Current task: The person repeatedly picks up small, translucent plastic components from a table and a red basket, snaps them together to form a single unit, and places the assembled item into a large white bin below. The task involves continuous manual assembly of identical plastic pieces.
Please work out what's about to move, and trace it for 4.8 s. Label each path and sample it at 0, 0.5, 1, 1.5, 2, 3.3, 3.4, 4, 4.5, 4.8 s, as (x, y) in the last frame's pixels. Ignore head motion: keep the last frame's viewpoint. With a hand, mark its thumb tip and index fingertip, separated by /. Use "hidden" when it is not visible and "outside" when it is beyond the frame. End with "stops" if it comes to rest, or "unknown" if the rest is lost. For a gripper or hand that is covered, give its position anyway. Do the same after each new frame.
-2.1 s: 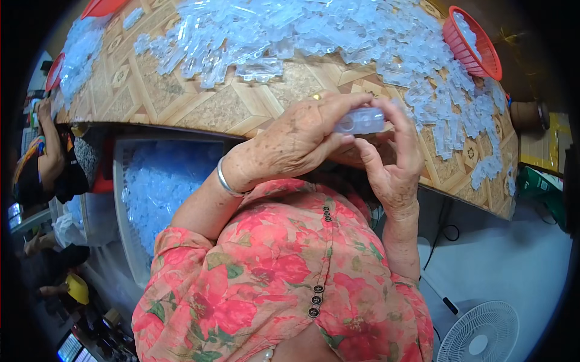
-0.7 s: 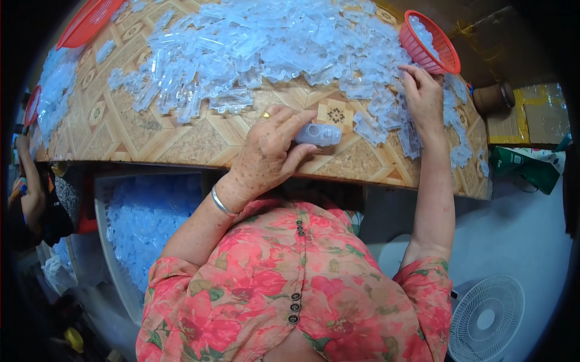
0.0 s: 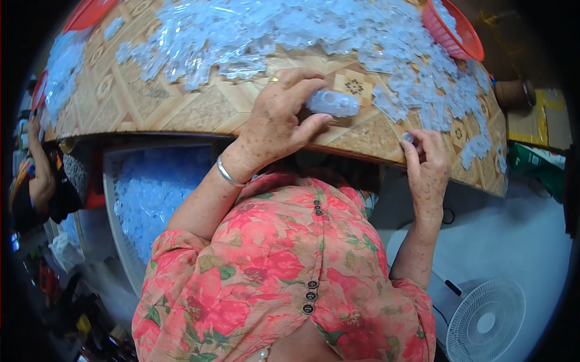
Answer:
translucent plastic box: (333, 103) (332, 104) (328, 101) (341, 108) (339, 114) hidden hidden hidden hidden hidden
translucent plastic box: hidden hidden hidden hidden hidden (285, 91) (288, 95) (324, 104) (329, 100) (347, 93)
small translucent plastic cap: (409, 138) (333, 100) hidden hidden hidden hidden hidden hidden hidden hidden
left hand: (322, 116)/(325, 83) (325, 116)/(329, 89) (321, 110)/(322, 75) (332, 98)/(337, 95) (332, 102)/(339, 99) (273, 111)/(270, 94) (276, 113)/(273, 96) (310, 118)/(326, 77) (315, 114)/(329, 80) (332, 109)/(340, 77)
right hand: (406, 143)/(411, 131) (336, 110)/(338, 91) (348, 98)/(353, 71) (335, 90)/(342, 103) (329, 92)/(339, 106) (340, 105)/(338, 102) (340, 105)/(338, 102) (347, 101)/(346, 87) (374, 110)/(375, 94) (438, 94)/(442, 86)

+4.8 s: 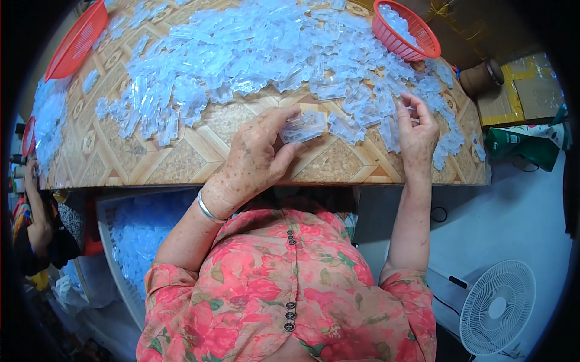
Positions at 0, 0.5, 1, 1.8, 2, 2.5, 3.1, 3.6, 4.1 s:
translucent plastic box: (304, 127) (313, 118) (311, 120) (311, 132) (314, 135) (324, 135) (323, 136) (320, 139) (319, 139)
flat clear plastic insert: hidden (405, 80) (391, 90) (321, 120) (326, 120) hidden hidden hidden hidden
left hand: (292, 145)/(295, 114) (315, 130)/(308, 107) (313, 133)/(306, 109) (295, 123)/(314, 106) (292, 125)/(314, 111) (308, 139)/(323, 110) (306, 141)/(321, 109) (307, 143)/(317, 110) (308, 146)/(318, 113)
right hand: (397, 105)/(401, 95) (403, 82)/(408, 72) (389, 98)/(397, 83) (318, 158)/(329, 125) (316, 155)/(331, 120) (309, 162)/(344, 107) (317, 160)/(338, 111) (310, 161)/(332, 113) (308, 160)/(333, 112)

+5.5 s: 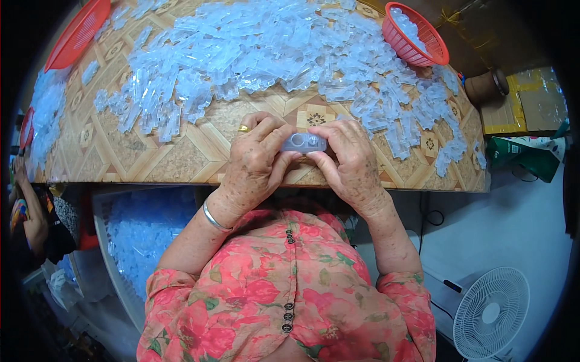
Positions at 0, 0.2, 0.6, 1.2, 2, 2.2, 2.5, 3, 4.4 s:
translucent plastic box: (304, 143) (301, 141) (301, 141) (300, 139) (299, 140) (301, 138) (301, 139) (304, 143) (247, 193)
small translucent plastic cap: hidden hidden hidden (361, 98) (299, 136) (300, 135) hidden hidden hidden
left hand: (294, 153)/(294, 129) (293, 153)/(293, 128) (293, 153)/(291, 122) (297, 153)/(291, 122) (297, 152)/(295, 128) (297, 151)/(296, 124) (294, 149)/(285, 117) (304, 131)/(309, 123) (240, 202)/(245, 184)
right hand: (312, 156)/(316, 131) (345, 121)/(350, 94) (397, 59)/(404, 62) (360, 105)/(364, 92) (307, 141)/(306, 128) (309, 139)/(306, 123) (322, 131)/(322, 113) (303, 132)/(308, 134) (293, 184)/(296, 148)

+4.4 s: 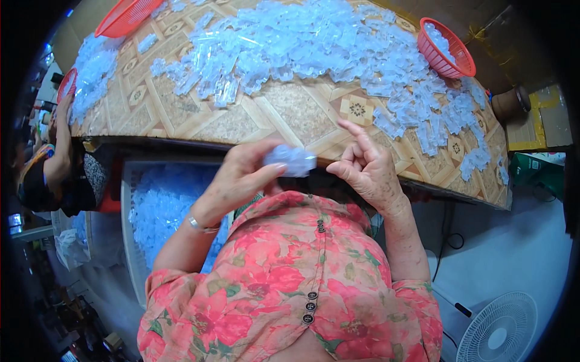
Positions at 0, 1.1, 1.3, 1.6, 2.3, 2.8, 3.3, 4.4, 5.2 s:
translucent plastic box: hidden (347, 69) (347, 69) (348, 79) (353, 113) (367, 122) (376, 131) (360, 109) (358, 105)
left hand: (283, 166)/(289, 153) (312, 70)/(332, 53) (315, 77)/(337, 57) (334, 82)/(355, 61) (347, 112)/(346, 100) (357, 116)/(367, 95) (365, 129)/(374, 93) (345, 103)/(356, 103) (349, 110)/(355, 99)
right hand: (334, 159)/(339, 130) (355, 149)/(354, 132) (356, 148)/(354, 131) (357, 146)/(356, 131) (363, 138)/(368, 119) (356, 150)/(364, 128) (370, 140)/(381, 114) (391, 146)/(404, 128) (394, 150)/(399, 142)

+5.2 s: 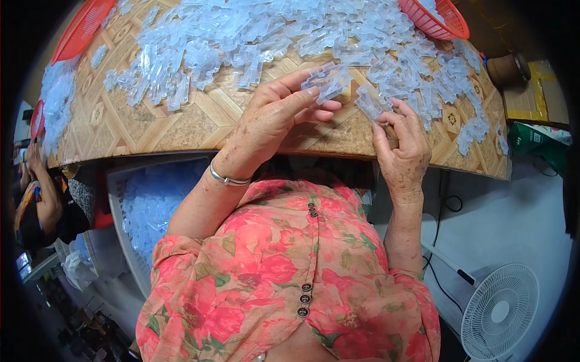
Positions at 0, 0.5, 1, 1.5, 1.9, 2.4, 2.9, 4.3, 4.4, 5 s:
translucent plastic box: (326, 82) (333, 88) (318, 83) (324, 82) (325, 81) (343, 89) (341, 99) (346, 100) (342, 102) (336, 111)
flat clear plastic insert: (371, 102) (374, 104) (346, 115) (352, 109) (345, 109) (355, 91) hidden hidden hidden hidden
left hand: (317, 89)/(326, 72) (322, 94)/(333, 75) (305, 90)/(319, 70) (310, 91)/(318, 70) (312, 90)/(318, 69) (325, 94)/(335, 72) (328, 98)/(340, 67) (343, 123)/(348, 77) (345, 129)/(348, 73) (325, 121)/(336, 98)
right hand: (379, 125)/(384, 116) (377, 133)/(373, 124) (354, 133)/(348, 89) (359, 113)/(363, 86) (341, 127)/(351, 79) (327, 117)/(368, 70) (319, 131)/(358, 72) (320, 128)/(365, 75) (321, 126)/(364, 73) (338, 124)/(350, 102)

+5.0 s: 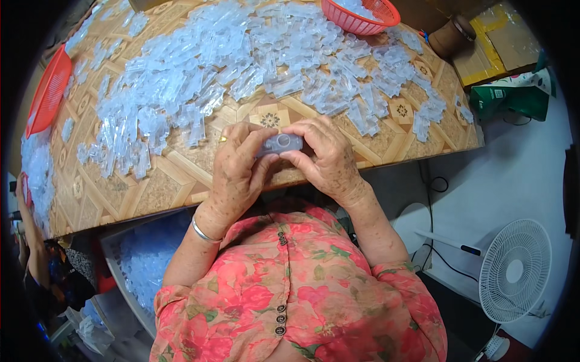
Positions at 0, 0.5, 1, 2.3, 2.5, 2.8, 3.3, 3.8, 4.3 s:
translucent plastic box: (280, 144) (281, 144) (281, 143) (299, 124) (305, 118) (313, 109) (306, 103) (296, 123) (286, 145)
small translucent plastic cap: hidden hidden (327, 60) (301, 117) (301, 112) hidden hidden hidden hidden
left hand: (272, 156)/(275, 133) (271, 155)/(272, 131) (274, 156)/(272, 124) (289, 134)/(283, 122) (295, 127)/(289, 119) (298, 119)/(295, 111) (304, 115)/(293, 107) (298, 124)/(296, 138) (292, 139)/(299, 127)
right hand: (286, 155)/(290, 132) (305, 117)/(307, 94) (328, 62)/(331, 53) (304, 122)/(299, 109) (305, 112)/(301, 97) (306, 106)/(302, 92) (316, 101)/(308, 82) (300, 114)/(291, 116) (285, 132)/(291, 140)

